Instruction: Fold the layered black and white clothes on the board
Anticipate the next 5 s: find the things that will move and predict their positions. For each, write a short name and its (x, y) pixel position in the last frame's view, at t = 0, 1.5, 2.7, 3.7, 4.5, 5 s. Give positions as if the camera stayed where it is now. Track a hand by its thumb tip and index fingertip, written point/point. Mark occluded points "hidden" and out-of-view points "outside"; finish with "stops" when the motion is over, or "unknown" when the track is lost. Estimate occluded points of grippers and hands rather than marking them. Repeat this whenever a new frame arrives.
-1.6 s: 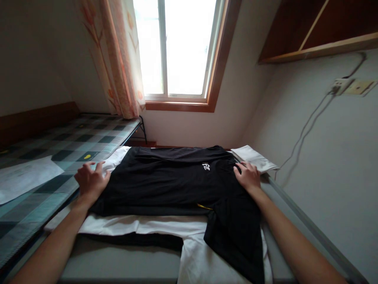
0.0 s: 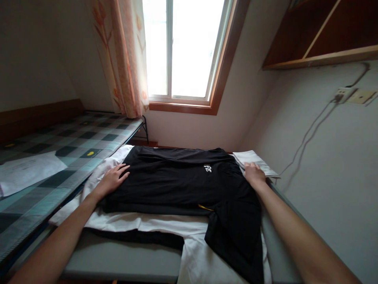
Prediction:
black T-shirt with white and yellow print: (185, 185) (184, 184) (185, 184) (185, 182) (186, 171) (187, 175)
white T-shirt: (188, 230) (188, 230) (188, 230) (188, 228) (187, 203) (187, 210)
plain black garment: (152, 237) (152, 237) (152, 237) (152, 238) (155, 207) (154, 214)
left hand: (128, 173)/(129, 167) (138, 161)/(134, 156) (146, 160)/(139, 153) (139, 175)/(128, 167) (145, 161)/(135, 154) (142, 167)/(133, 158)
right hand: (247, 169)/(245, 166) (221, 175)/(222, 168) (226, 178)/(227, 171) (233, 175)/(231, 170) (229, 163)/(226, 160) (231, 171)/(228, 167)

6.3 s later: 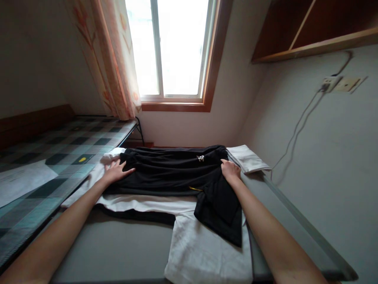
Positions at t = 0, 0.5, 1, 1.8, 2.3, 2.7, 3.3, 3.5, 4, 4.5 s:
black T-shirt with white and yellow print: (180, 174) (180, 165) (180, 167) (179, 175) (179, 175) stops
white T-shirt: (181, 208) (181, 193) (180, 195) (178, 210) stops
plain black garment: (146, 215) (151, 198) (149, 200) (145, 216) stops
left hand: (134, 169)/(126, 162) (139, 159)/(132, 153) (137, 163)/(129, 156) (127, 176)/(123, 165) (125, 181)/(121, 170) (122, 179)/(119, 171) (123, 180)/(117, 185) (122, 178)/(118, 179) (117, 174)/(113, 173) (122, 183)/(120, 178)
right hand: (223, 163)/(221, 160) (219, 155)/(216, 153) (222, 160)/(219, 158) (228, 172)/(226, 167) (228, 173)/(227, 167) (229, 173)/(228, 167) (234, 175)/(240, 175) (235, 174)/(240, 175) (236, 175)/(242, 174) (238, 186)/(238, 169)

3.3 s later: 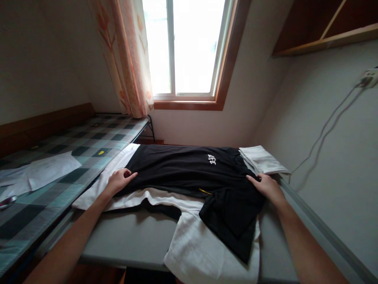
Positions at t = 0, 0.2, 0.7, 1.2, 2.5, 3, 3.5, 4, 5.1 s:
left hand: (136, 173)/(131, 177) (136, 171)/(133, 172) (132, 167)/(128, 166) (136, 176)/(134, 171) (143, 180)/(143, 169) (146, 182)/(144, 165) (147, 177)/(144, 162) (145, 180)/(144, 165) (145, 182)/(149, 176)
right hand: (247, 176)/(253, 177) (248, 175)/(254, 177) (249, 176)/(255, 176) (251, 188)/(252, 170) (247, 186)/(245, 176) (243, 184)/(239, 175) (239, 177)/(233, 170) (243, 183)/(239, 176) (211, 193)/(212, 194)

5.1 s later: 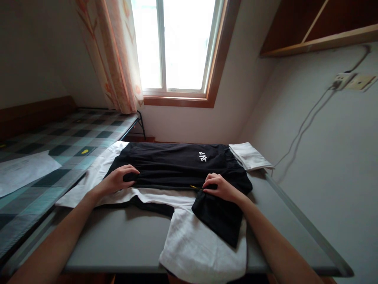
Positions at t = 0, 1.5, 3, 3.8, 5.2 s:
left hand: (134, 182)/(139, 175) (122, 162)/(122, 170) (129, 170)/(128, 163) (137, 167)/(139, 165) (207, 172)/(206, 163)
right hand: (202, 190)/(203, 190) (224, 170)/(223, 165) (223, 174)/(224, 167) (223, 173)/(224, 168) (233, 163)/(229, 162)

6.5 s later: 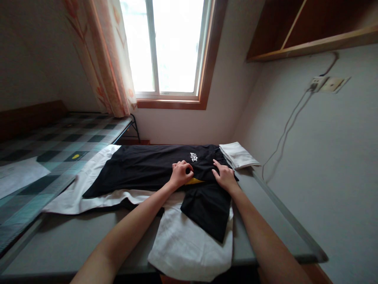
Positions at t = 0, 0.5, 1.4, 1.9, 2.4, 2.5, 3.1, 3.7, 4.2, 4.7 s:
left hand: (191, 171)/(192, 172) (192, 170)/(191, 168) (195, 175)/(195, 168) (199, 186)/(200, 184) (196, 181)/(200, 182) (196, 182)/(199, 183) (194, 188)/(201, 186) (208, 191)/(214, 180) (208, 197)/(214, 187) (200, 186)/(200, 185)
right hand: (213, 170)/(213, 161) (223, 169)/(225, 172) (224, 170)/(218, 169) (226, 167)/(226, 169) (228, 165)/(228, 169) (227, 168)/(228, 170) (228, 168)/(230, 169) (224, 168)/(224, 167) (215, 174)/(213, 172) (211, 176)/(213, 176)

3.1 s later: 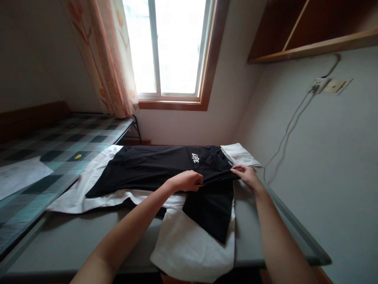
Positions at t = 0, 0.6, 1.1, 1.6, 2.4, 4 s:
left hand: (196, 188)/(202, 187) (209, 192)/(216, 181) (210, 198)/(216, 187) (201, 187)/(201, 186) (176, 186)/(184, 181) (86, 176)/(81, 176)
right hand: (229, 169)/(232, 170) (226, 169)/(225, 168) (217, 175)/(214, 172) (212, 177)/(214, 177) (228, 175)/(221, 174) (240, 175)/(236, 174)

